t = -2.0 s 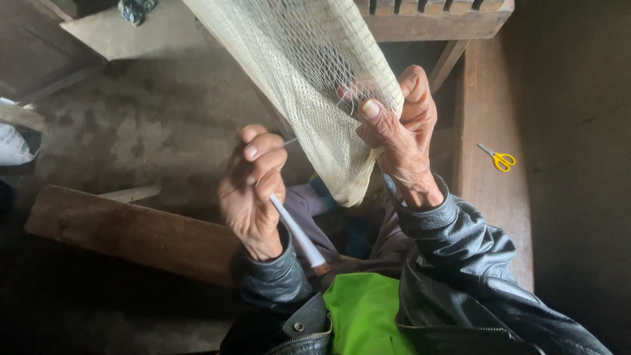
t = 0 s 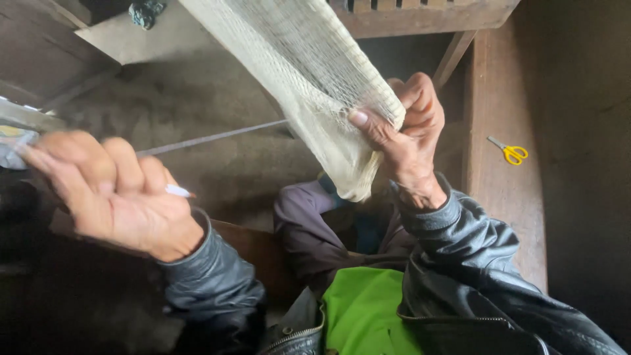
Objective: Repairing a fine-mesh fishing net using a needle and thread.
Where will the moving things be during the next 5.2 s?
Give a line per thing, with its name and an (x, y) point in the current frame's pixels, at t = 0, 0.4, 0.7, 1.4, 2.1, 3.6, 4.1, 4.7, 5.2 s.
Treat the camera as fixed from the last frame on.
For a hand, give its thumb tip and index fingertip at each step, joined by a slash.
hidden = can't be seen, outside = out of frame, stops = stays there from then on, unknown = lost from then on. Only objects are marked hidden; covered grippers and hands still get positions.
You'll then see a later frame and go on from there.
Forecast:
white fine-mesh fishing net: (315, 77) (315, 79) (319, 77) (308, 81) (309, 86) (297, 102) (298, 105) (291, 101) (319, 81)
netting needle wound with white thread: (104, 170) (112, 146) (117, 169) (272, 173) (275, 201) hidden hidden hidden hidden
left hand: (43, 171)/(75, 168) outside/(22, 125) (77, 163)/(127, 167) (294, 183)/(300, 161) (299, 198)/(298, 192) (370, 202)/(366, 212) (334, 190)/(339, 187) (345, 189)/(343, 196) (319, 211)/(322, 216)
right hand: (359, 113)/(403, 111) (361, 120)/(404, 117) (354, 116)/(398, 119) (359, 118)/(391, 119) (345, 123)/(385, 121) (324, 152)/(372, 149) (321, 150)/(372, 144) (318, 139)/(354, 131) (379, 93)/(398, 96)

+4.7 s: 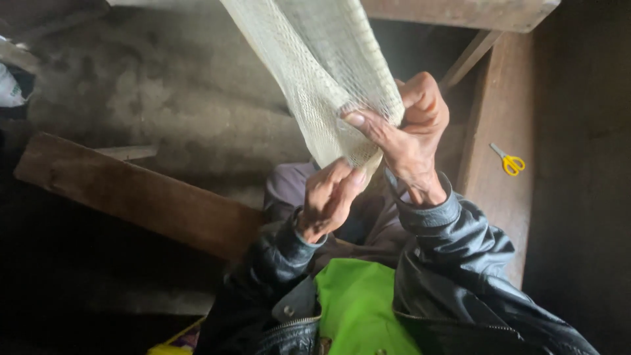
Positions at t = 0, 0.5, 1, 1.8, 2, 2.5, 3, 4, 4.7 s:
white fine-mesh fishing net: (325, 67) (360, 48) (357, 45) (349, 45) (348, 46) (345, 41) (348, 44) stops
left hand: (359, 174)/(356, 181) (331, 193)/(331, 199) (322, 180)/(328, 188) (322, 185)/(325, 185) (320, 183)/(323, 185) (310, 174)/(313, 174) (304, 175)/(307, 174) (353, 87)/(355, 74) (355, 84)/(352, 67)
right hand: (347, 115)/(389, 111) (428, 73)/(444, 80) (435, 73)/(446, 83) (420, 71)/(436, 82) (394, 82)/(419, 72) (384, 80)/(424, 79) (391, 77)/(430, 80) (386, 97)/(433, 105) (378, 98)/(421, 108)

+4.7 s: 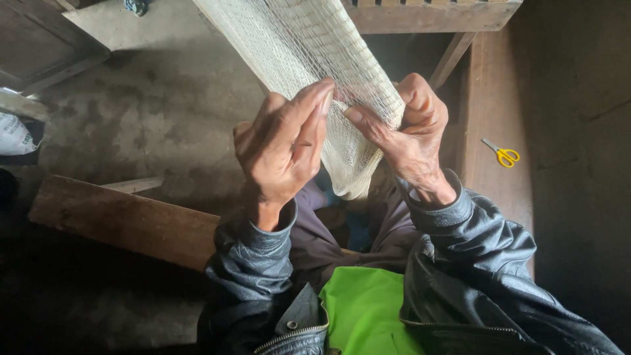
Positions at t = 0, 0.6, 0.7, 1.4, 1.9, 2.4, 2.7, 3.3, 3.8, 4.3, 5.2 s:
white fine-mesh fishing net: (317, 65) (320, 66) (321, 68) (313, 66) (316, 72) (312, 73) (308, 71) (299, 64) (307, 63) (301, 69) (311, 69)
netting needle wound with white thread: (293, 147) (300, 137) (302, 138) (312, 141) (288, 151) (291, 159) (273, 153) (279, 152) (284, 150) (259, 120) (261, 112)
left hand: (328, 104)/(319, 91) (322, 102)/(325, 94) (323, 105)/(325, 99) (317, 102)/(328, 88) (324, 126)/(325, 115) (338, 139)/(331, 127) (298, 148)/(279, 127) (303, 113)/(299, 96) (274, 86)/(292, 78) (289, 97)/(292, 100) (299, 90)/(299, 89)
right hand: (352, 114)/(393, 119) (349, 115)/(391, 119) (352, 112)/(397, 118) (349, 113)/(392, 123) (350, 115)/(393, 122) (344, 105)/(373, 84) (345, 111)/(346, 95) (343, 108)/(355, 119) (342, 106)/(335, 107) (345, 95)/(346, 112) (354, 93)/(357, 94)

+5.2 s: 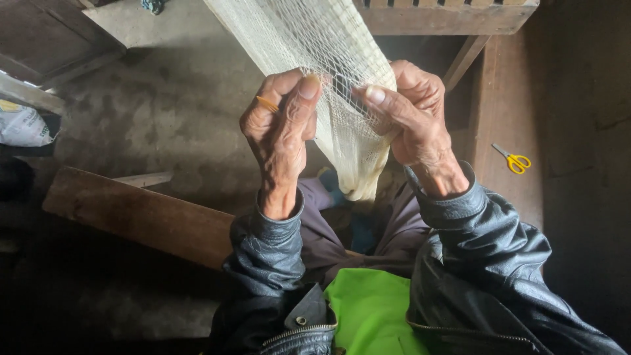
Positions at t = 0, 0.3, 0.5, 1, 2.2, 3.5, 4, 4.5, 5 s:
netting needle wound with white thread: (274, 108) (274, 110) (274, 106) (295, 145) (284, 124) (315, 137) (306, 125) (272, 122) (299, 134)
left hand: (312, 87)/(313, 87) (314, 90)/(313, 89) (314, 87)/(313, 85) (341, 118)/(321, 98) (322, 111)/(324, 92) (344, 90)/(343, 72) (333, 94)/(340, 74) (300, 90)/(303, 84) (339, 129)/(327, 99)
right hand: (367, 92)/(370, 93) (369, 90)/(371, 91) (373, 86)/(373, 91) (362, 98)/(367, 97) (367, 89)/(364, 96) (365, 102)/(363, 96) (356, 99)/(357, 90) (360, 92)/(358, 87) (372, 85)/(357, 83)

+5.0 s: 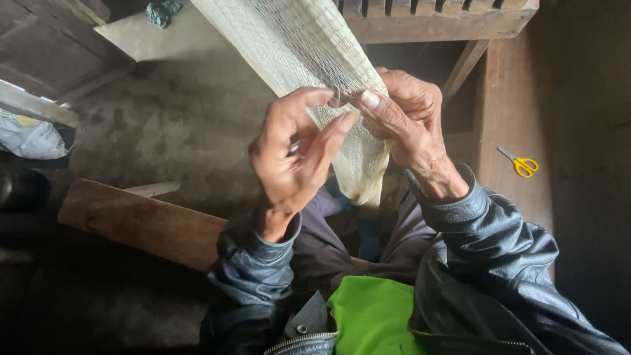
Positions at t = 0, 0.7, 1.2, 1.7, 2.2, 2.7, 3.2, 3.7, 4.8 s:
white fine-mesh fishing net: (314, 71) (315, 67) (318, 72) (316, 75) (306, 77) (316, 84) (311, 69) (309, 49) (313, 50)
netting needle wound with white thread: (294, 148) (286, 133) (286, 139) (292, 144) (296, 156) (310, 167) (310, 178) (278, 167) (284, 183)
left hand: (333, 141)/(320, 114) (325, 98)/(319, 90) (325, 106)/(321, 101) (336, 116)/(327, 105) (340, 132)/(334, 121) (353, 149)/(346, 137) (350, 155)/(342, 145) (303, 140)/(296, 127) (310, 158)/(303, 148)
right hand: (365, 97)/(351, 96) (369, 93)/(356, 91) (371, 92)/(367, 100) (372, 98)/(367, 104) (366, 111)/(365, 113) (371, 112)/(375, 114) (367, 112)/(374, 113) (368, 93)/(377, 91) (386, 101)/(385, 97)

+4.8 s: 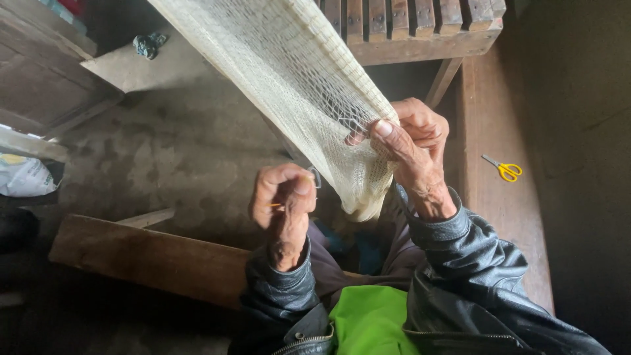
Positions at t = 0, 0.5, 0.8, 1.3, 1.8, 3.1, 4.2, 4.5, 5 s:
netting needle wound with white thread: (281, 207) (306, 202) (310, 204) (325, 207) (318, 197) (285, 208) (261, 154) (260, 130) (260, 129)
left hand: (304, 181)/(297, 172) (338, 180)/(333, 173) (347, 181)/(342, 174) (369, 190)/(375, 183) (359, 178)/(365, 178) (262, 188)/(284, 188) (284, 154)/(284, 135) (292, 120)/(294, 109) (297, 117)/(301, 110)
right hand: (372, 125)/(371, 120) (369, 131)/(370, 125) (360, 132)/(362, 124) (363, 136)/(364, 128) (356, 140)/(355, 130) (368, 128)/(366, 123) (359, 124)/(357, 123) (365, 125)/(360, 130) (367, 130)/(360, 137)

